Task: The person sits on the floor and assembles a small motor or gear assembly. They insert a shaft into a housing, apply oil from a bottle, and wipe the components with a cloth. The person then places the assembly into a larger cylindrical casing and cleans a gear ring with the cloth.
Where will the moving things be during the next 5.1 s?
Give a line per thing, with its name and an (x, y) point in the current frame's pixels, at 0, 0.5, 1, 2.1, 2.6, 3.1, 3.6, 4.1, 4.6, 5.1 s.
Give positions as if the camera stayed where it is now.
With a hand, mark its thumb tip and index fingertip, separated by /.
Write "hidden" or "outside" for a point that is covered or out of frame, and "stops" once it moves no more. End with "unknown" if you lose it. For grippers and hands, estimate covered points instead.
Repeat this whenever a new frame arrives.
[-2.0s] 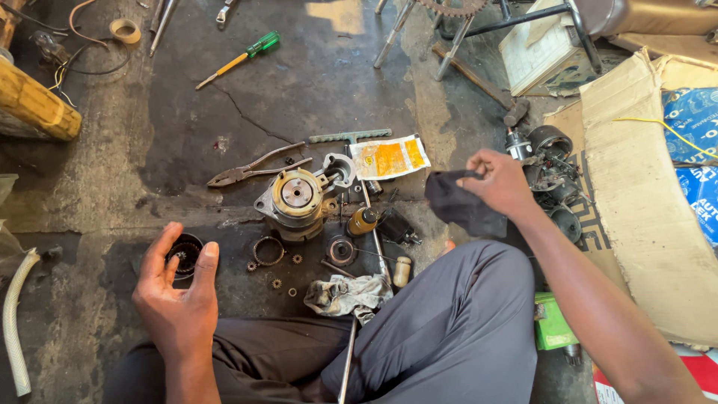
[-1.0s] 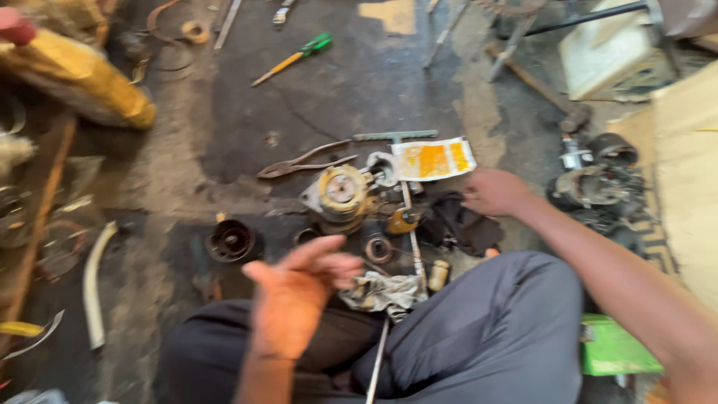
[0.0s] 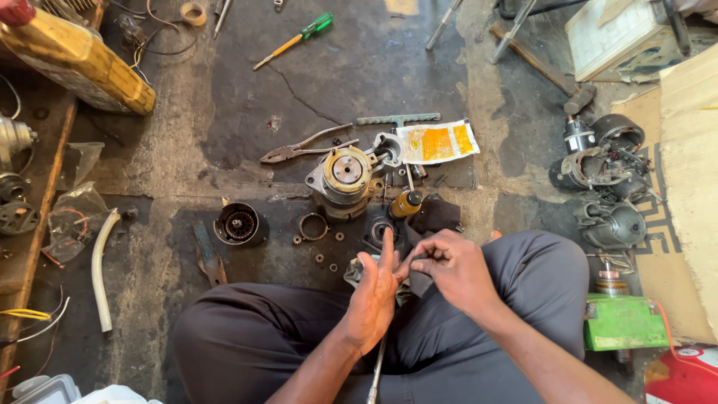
black cloth with orange lettering: (432, 233) (427, 240) (427, 237) (431, 221) (432, 229) (482, 209) (466, 179) stops
yellow and white grease sachet: (438, 143) (438, 143) (438, 143) (438, 143) (438, 143) (438, 143) (438, 143) (438, 143) (438, 143) (422, 141)
left hand: (362, 258)/(391, 236) (326, 250)/(360, 222) (307, 251)/(344, 221) (378, 273)/(416, 262) (376, 256)/(392, 243) (373, 203)/(329, 142) (357, 200)/(336, 156) (221, 165)/(212, 127) (45, 184)/(77, 160) (103, 172)/(115, 158)
right hand: (414, 264)/(416, 254) (408, 275)/(412, 265) (417, 275)/(420, 264) (416, 246)/(419, 237) (455, 243)/(450, 227) (537, 198)/(531, 176) (384, 195)/(372, 144) (480, 124)/(477, 105) (528, 107)/(524, 105) (454, 154)/(449, 146)

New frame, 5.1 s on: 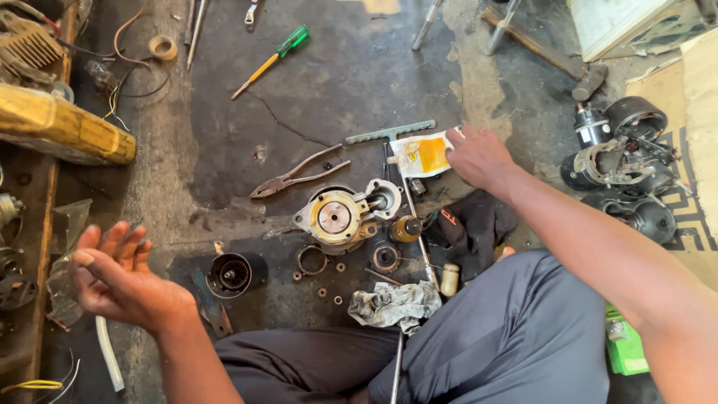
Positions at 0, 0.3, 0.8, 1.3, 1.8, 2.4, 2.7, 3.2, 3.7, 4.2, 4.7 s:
yellow and white grease sachet: (424, 155) (485, 132) (504, 167) stops
small black rubber insert: hidden (434, 175) (432, 176) (451, 205) (418, 277) (424, 286) (431, 255) (378, 207) (375, 206) stops
left hand: (80, 254)/(96, 228) (88, 253)/(101, 229) (119, 240)/(121, 227) (324, 239)/(310, 215) (411, 297)/(405, 255) (413, 303)/(410, 259) (408, 285)/(390, 243) (368, 258)/(317, 189) (362, 252)/(326, 192) (356, 252)/(321, 193) (356, 250)/(321, 194)
right hand: (461, 161)/(454, 153) (518, 162)/(523, 157) (457, 178)/(423, 167) (465, 224)/(447, 194) (431, 288)/(416, 255) (432, 306)/(416, 267) (429, 273)/(420, 232) (385, 229)/(369, 193) (384, 227)/(370, 190) (385, 223)/(367, 191) (383, 224)/(362, 190)

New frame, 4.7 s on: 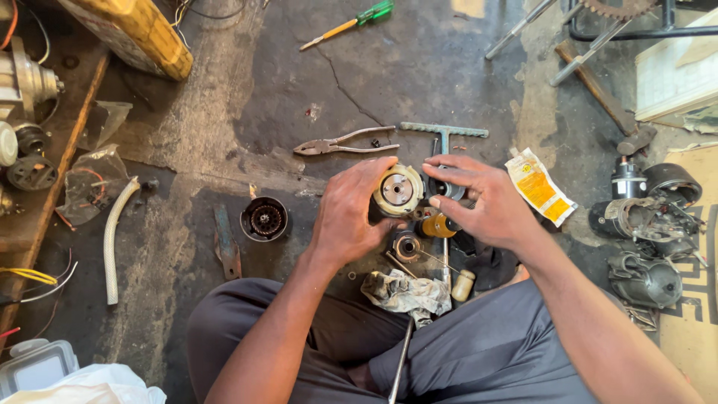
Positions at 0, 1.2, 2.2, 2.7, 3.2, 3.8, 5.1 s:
silver starter motor housing: (401, 192) (389, 181) (403, 177) (407, 179) (413, 186) (419, 186) (415, 191)
small black rubber insert: (430, 186) (390, 158) (393, 157) (396, 157) (415, 158) (415, 158) hidden
left hand: (402, 223)/(390, 157) (407, 221)/(379, 187) (425, 214)/(382, 160) (430, 207)/(387, 160) (417, 219)/(399, 155) (431, 217)/(394, 154) (430, 214)/(398, 148)
right hand: (436, 205)/(425, 166) (386, 136)/(369, 123) (405, 154)/(385, 119) (405, 154)/(389, 117) (489, 170)/(472, 142) (494, 225)/(488, 217) (481, 215)/(483, 196)

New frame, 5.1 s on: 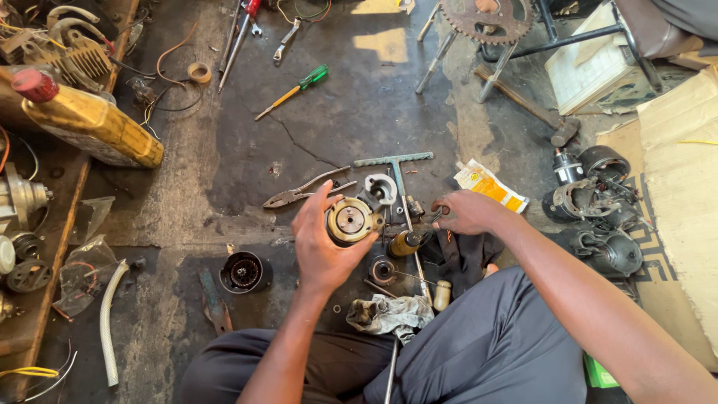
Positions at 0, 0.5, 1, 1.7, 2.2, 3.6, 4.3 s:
dirty grey-white rag: (390, 314) (390, 314) (390, 314) (390, 314) (390, 314) (388, 315) (379, 299)
long steel socket wrench: (392, 370) (392, 370) (392, 370) (365, 391) stops
left hand: (373, 234)/(329, 184) (372, 243)/(327, 188) (364, 238)/(327, 188) (242, 234)/(284, 208) (303, 259)/(341, 246) (373, 326)/(383, 320) (328, 304)/(331, 282)
right hand: (435, 227)/(435, 209) (456, 211)/(434, 201) (424, 262)/(414, 256) (385, 378)/(378, 369) (421, 288)/(403, 275) (404, 319)/(396, 311) (460, 286)/(447, 268)

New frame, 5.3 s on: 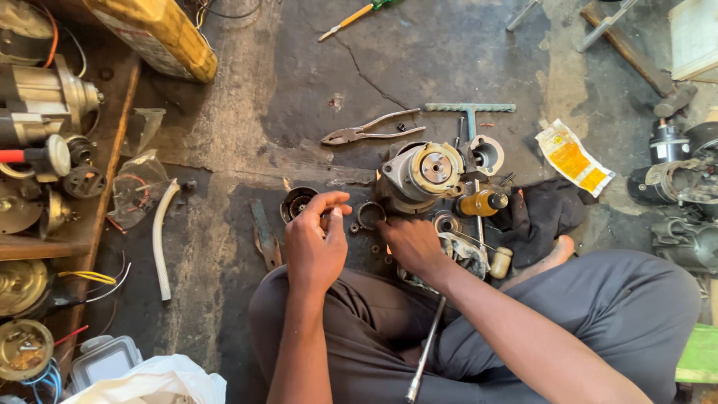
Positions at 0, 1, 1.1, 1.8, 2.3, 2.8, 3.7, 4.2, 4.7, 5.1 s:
black cloth with orange lettering: (541, 217) (541, 217) (541, 217) (572, 215) (517, 259) (451, 297) (446, 303) (446, 300) (462, 301) (460, 302)
toothed metal gear ring: (371, 215) (593, 195) (595, 188) (676, 203) (619, 269) (499, 301) (414, 319) (434, 308) (453, 304) (468, 302)
left hand: (335, 208)/(341, 194) (413, 235)/(409, 218) (452, 258)/(449, 236) (558, 196)/(553, 194) (483, 249)/(483, 257) (444, 282)/(438, 248) (423, 307)/(434, 294) (421, 292)/(428, 277) (445, 282)/(442, 268) (438, 287)/(441, 277)
right hand: (390, 235)/(381, 226) (601, 214)/(600, 207) (605, 205)/(604, 198) (675, 225)/(677, 216) (622, 302)/(616, 286) (528, 337)/(503, 306) (497, 267)/(486, 242) (488, 276)/(484, 269) (466, 288)/(465, 272) (483, 279)/(482, 267)

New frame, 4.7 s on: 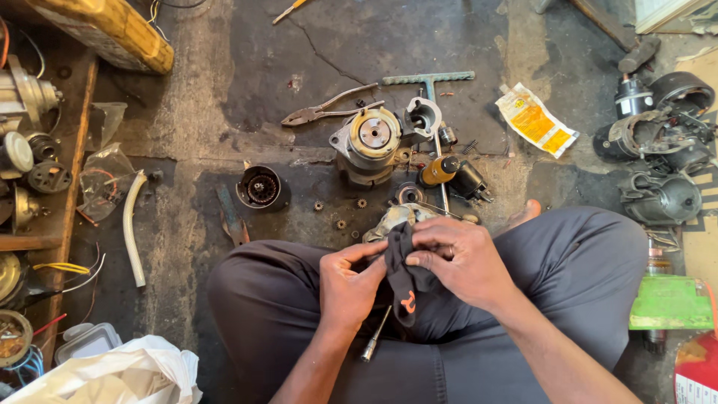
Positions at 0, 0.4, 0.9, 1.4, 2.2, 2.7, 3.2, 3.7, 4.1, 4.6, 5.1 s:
black cloth with orange lettering: (406, 272) (408, 273) (408, 277) (414, 278) (399, 270) (406, 268) (432, 261) (429, 279) (427, 288) (423, 286) (424, 277)
toothed metal gear ring: (397, 276) (413, 272) (409, 261) (408, 256) (406, 248) (407, 254) (444, 243) (439, 264) (423, 273) (428, 271) (432, 250)
left hand: (392, 255)/(391, 242) (387, 261)/(391, 251) (384, 255)/(387, 246) (398, 267)/(396, 261) (382, 251)/(382, 242) (380, 249)/(381, 242) (373, 238)/(389, 244) (370, 237)/(384, 254) (407, 259)/(407, 251) (395, 264)/(406, 251) (392, 259)/(401, 244)
right hand: (412, 259)/(411, 244) (434, 250)/(431, 238) (423, 264)/(423, 248) (419, 269)/(417, 255) (413, 267)/(424, 253) (430, 269)/(436, 245) (462, 257)/(471, 234) (467, 261)/(466, 238) (443, 280)/(444, 253) (451, 276)/(451, 248) (457, 253)/(460, 231)

